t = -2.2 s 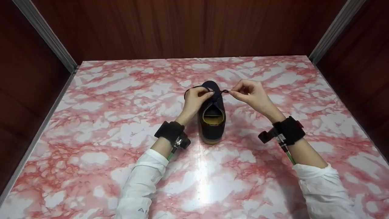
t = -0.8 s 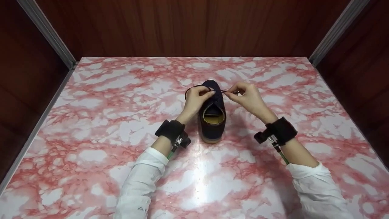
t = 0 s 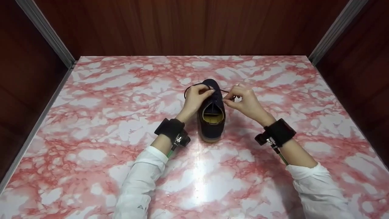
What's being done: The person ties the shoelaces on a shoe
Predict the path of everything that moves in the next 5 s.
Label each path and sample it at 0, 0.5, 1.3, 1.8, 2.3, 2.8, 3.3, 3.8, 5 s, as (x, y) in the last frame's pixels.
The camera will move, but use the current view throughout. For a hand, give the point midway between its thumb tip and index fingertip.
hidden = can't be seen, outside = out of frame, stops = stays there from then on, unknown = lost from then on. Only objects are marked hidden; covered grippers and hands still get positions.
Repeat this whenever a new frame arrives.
right hand: (228, 99) (221, 104) (217, 98) (219, 93) (218, 87) (217, 88) (237, 77) (222, 83) (233, 81)

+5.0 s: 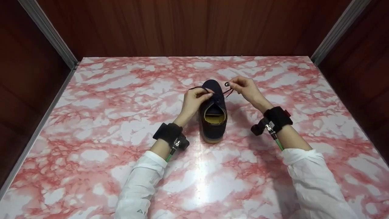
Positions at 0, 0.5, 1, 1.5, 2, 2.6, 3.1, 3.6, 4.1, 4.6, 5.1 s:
left hand: (213, 92) (213, 91) (213, 91) (214, 91) (213, 92) (210, 94) (208, 96) (206, 97) (205, 99) (204, 99) (205, 95)
right hand: (235, 82) (250, 90) (242, 99) (231, 99) (235, 96) (245, 95) (250, 96) (253, 96) (255, 95) (255, 96) (253, 98)

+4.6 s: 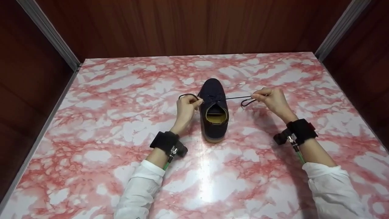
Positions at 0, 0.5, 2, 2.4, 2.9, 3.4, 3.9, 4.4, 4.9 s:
dark shoelace: (216, 100) (215, 100) (216, 98) (216, 98) (216, 97) (214, 94) (208, 89) (183, 95) (201, 90)
left hand: (204, 98) (206, 94) (209, 91) (210, 91) (210, 90) (211, 89) (211, 89) (208, 92) (210, 89)
right hand: (257, 94) (255, 96) (255, 81) (252, 78) (244, 70) (225, 64) (200, 68) (186, 84) (202, 76)

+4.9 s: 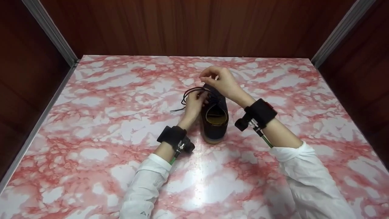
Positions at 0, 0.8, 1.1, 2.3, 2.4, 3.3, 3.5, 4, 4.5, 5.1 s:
dark shoelace: (202, 91) (201, 90) (202, 89) (202, 92) (203, 95) (203, 96) (207, 96) (216, 100) (217, 102) (218, 104)
left hand: (211, 90) (209, 89) (210, 88) (199, 92) (197, 88) (200, 90) (207, 93) (221, 103) (233, 120) (241, 133)
right hand: (204, 77) (214, 94) (213, 94) (213, 94) (213, 94) (215, 93) (215, 92) (219, 92) stops

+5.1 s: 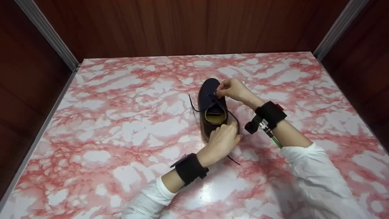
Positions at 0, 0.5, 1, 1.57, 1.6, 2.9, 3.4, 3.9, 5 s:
left hand: (241, 131) (241, 134) (235, 119) (214, 93) (214, 93) (219, 93) stops
right hand: (220, 91) (221, 91) (221, 92) (221, 92) (221, 92) (223, 92) (222, 103) (222, 106) (222, 94)

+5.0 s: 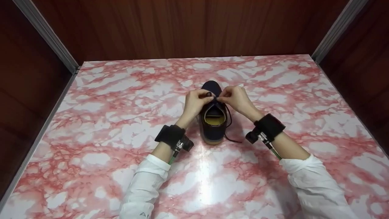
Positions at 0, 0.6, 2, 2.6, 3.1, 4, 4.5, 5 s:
left hand: (216, 94) (217, 95) (216, 97) (210, 91) stops
right hand: (222, 97) (217, 96) (218, 96) (219, 92) (222, 90) (225, 90) stops

